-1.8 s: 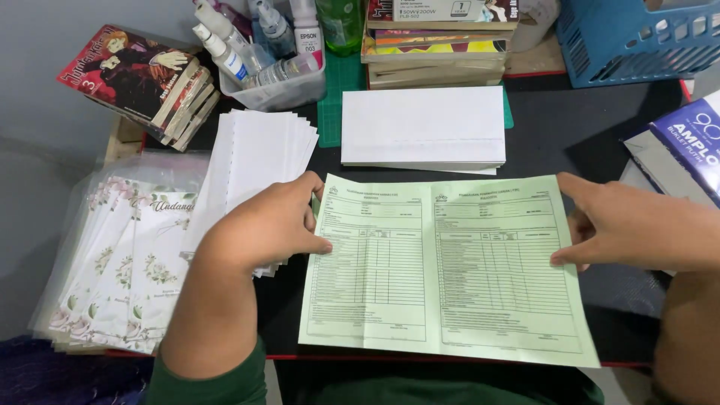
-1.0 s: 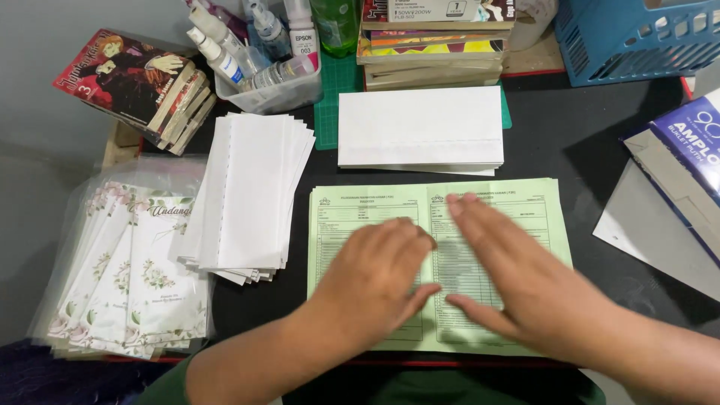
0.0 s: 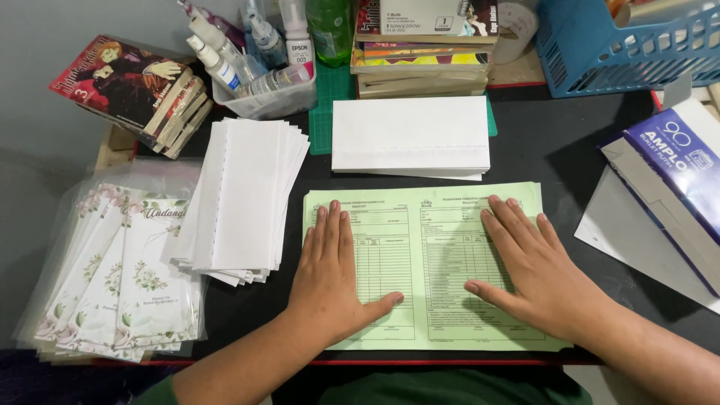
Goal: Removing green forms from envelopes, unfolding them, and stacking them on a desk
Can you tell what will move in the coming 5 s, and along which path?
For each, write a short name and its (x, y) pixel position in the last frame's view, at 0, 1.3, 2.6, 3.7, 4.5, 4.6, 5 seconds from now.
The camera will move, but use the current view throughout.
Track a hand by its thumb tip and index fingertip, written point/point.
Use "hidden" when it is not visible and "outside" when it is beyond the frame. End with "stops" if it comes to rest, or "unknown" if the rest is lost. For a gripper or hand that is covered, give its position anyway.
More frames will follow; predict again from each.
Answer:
white envelope: (411, 134) (411, 134) (409, 133) (424, 167) (477, 135) (483, 135) (404, 105)
green printed form: hidden hidden hidden hidden (332, 172) (345, 177) (428, 197)
left hand: (403, 300)/(349, 212) (388, 283)/(340, 204) (356, 168)/(389, 152) (358, 201)/(396, 172) (318, 143)/(347, 154) (331, 150)/(364, 157) (399, 190)/(416, 186)
right hand: (467, 289)/(479, 209) (477, 270)/(495, 188) (469, 187)/(457, 148) (480, 191)/(474, 170) (513, 166)/(514, 141) (504, 163)/(507, 137) (472, 186)/(449, 189)

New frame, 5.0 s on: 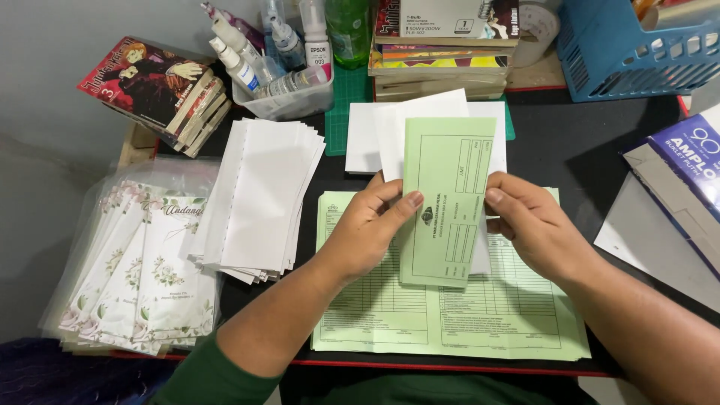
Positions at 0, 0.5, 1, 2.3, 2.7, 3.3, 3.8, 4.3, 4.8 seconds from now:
white envelope: (425, 110) (299, 164) (264, 199) stops
green printed form: (446, 202) (488, 173) (469, 164) (450, 167) (459, 186) (448, 160) (463, 161) (439, 271) (436, 273)
left hand: (417, 195)/(433, 190) (277, 169)/(254, 103) (269, 174)/(242, 133) (341, 160)/(340, 154) (344, 161)/(345, 156) (327, 151)/(323, 175) (294, 160)/(287, 185) (336, 267)/(314, 243) (411, 291)/(381, 252)
right hand: (491, 192)/(467, 194) (527, 166)/(514, 165) (492, 188)/(493, 169) (510, 190)/(497, 162) (535, 207)/(497, 165) (571, 143)/(537, 134) (669, 136)/(651, 152) (535, 265)/(561, 220) (493, 290)/(521, 216)

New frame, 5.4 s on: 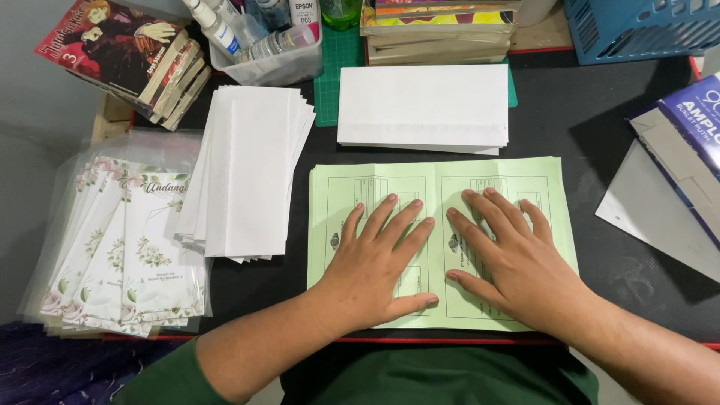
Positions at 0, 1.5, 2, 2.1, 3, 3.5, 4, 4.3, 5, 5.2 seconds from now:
white envelope: (423, 106) (423, 106) (423, 106) (423, 106) (423, 106) (423, 106) (423, 106) (423, 106) (435, 157) (437, 205)
left hand: (437, 301)/(430, 221) (449, 301)/(408, 189) (408, 296)/(372, 196) (403, 295)/(365, 197) (419, 291)/(382, 188) (376, 279)/(381, 203) (382, 273)/(379, 204) (385, 161)/(392, 102) (382, 140)/(397, 154) (400, 170)/(401, 171)
right hand: (450, 276)/(450, 215) (443, 277)/(461, 186) (474, 285)/(488, 198) (483, 285)/(497, 196) (471, 278)/(486, 193) (484, 281)/(474, 188) (484, 285)/(477, 192) (462, 207)/(497, 204) (514, 139)/(506, 108) (500, 163)/(479, 120)

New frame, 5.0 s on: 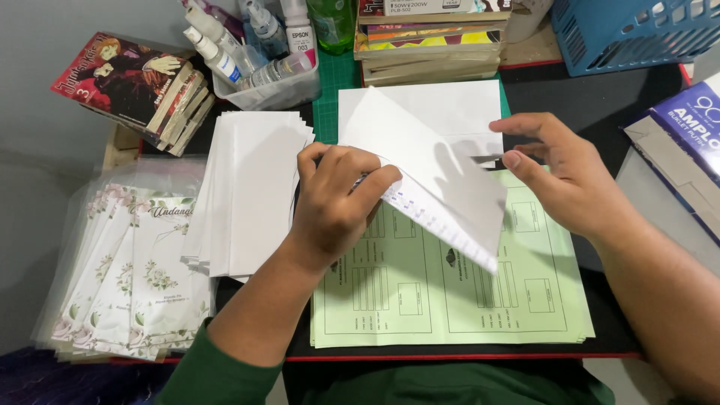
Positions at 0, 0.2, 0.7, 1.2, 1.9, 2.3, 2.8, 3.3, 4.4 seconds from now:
white envelope: (428, 178) (430, 226) (448, 196) (444, 191) (475, 159) (465, 159) (511, 132) (412, 149) (422, 164)
green printed form: hidden hidden hidden hidden (392, 169) (401, 202) (364, 221) (445, 218) (471, 196)
left hand: (377, 162)/(391, 176) (393, 193)/(394, 193) (364, 200)/(416, 194) (423, 213)/(404, 181) (364, 171)/(380, 152) (365, 185)/(392, 189) (381, 183)/(389, 206) (416, 202)/(423, 194) (394, 184)/(377, 143)
right hand: (505, 156)/(497, 126) (494, 180)/(471, 138) (498, 172)/(497, 147) (478, 196)/(464, 166) (503, 165)/(507, 156) (520, 154)/(541, 143) (547, 148)/(548, 141) (517, 171)/(440, 176) (494, 176)/(470, 161)

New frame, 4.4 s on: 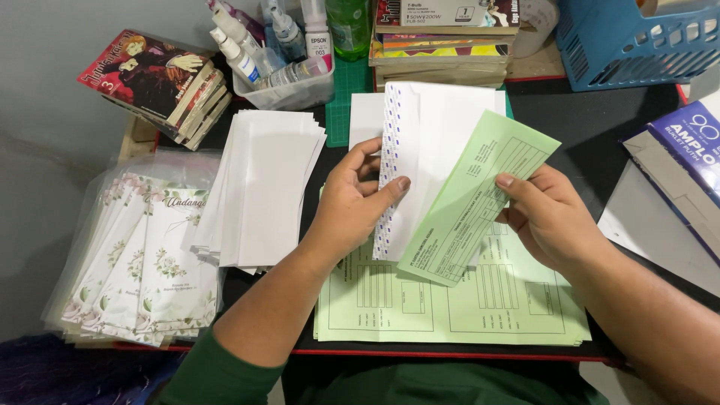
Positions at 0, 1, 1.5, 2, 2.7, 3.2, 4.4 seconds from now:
white envelope: (433, 163) (420, 168) (264, 172) (272, 177) stops
green printed form: (477, 198) (478, 210) (470, 195) (461, 226) (470, 209) (464, 175) (449, 157)
left hand: (404, 182)/(390, 144) (391, 182)/(374, 170) (252, 191)/(232, 172) (439, 238)/(427, 197) (418, 200)/(413, 199) (361, 155)/(355, 156) (322, 138)/(327, 147)
right hand: (500, 179)/(478, 165) (498, 184)/(479, 189) (497, 179)/(481, 164) (482, 203)/(483, 177) (493, 202)/(477, 185) (534, 179)/(507, 148) (572, 134)/(561, 122)

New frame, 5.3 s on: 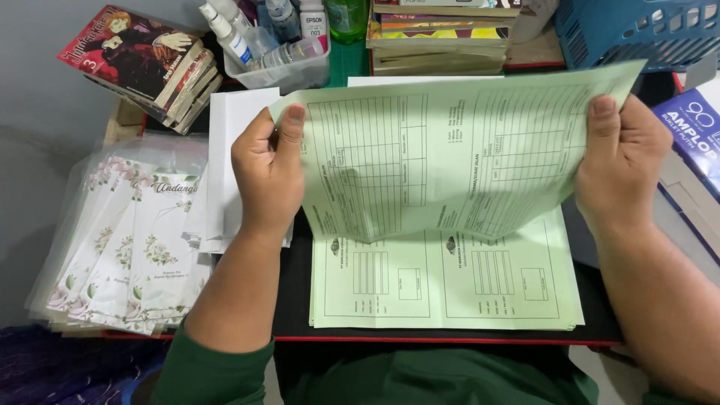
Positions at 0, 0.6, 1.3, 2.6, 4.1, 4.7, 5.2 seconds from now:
green printed form: (444, 158) (457, 81) (431, 105) (435, 242) (438, 245) (440, 245) (444, 246)
left hand: (301, 112)/(286, 154) (314, 115)/(321, 110) (300, 127)/(300, 124) (380, 290)/(364, 245) (422, 293)/(387, 198) (443, 264)/(413, 176) (418, 234)/(394, 164)
right hand: (599, 98)/(585, 121) (578, 109)/(567, 85) (540, 137)/(546, 106) (504, 288)/(504, 215) (461, 270)/(474, 184) (443, 255)/(447, 178) (504, 209)/(517, 152)

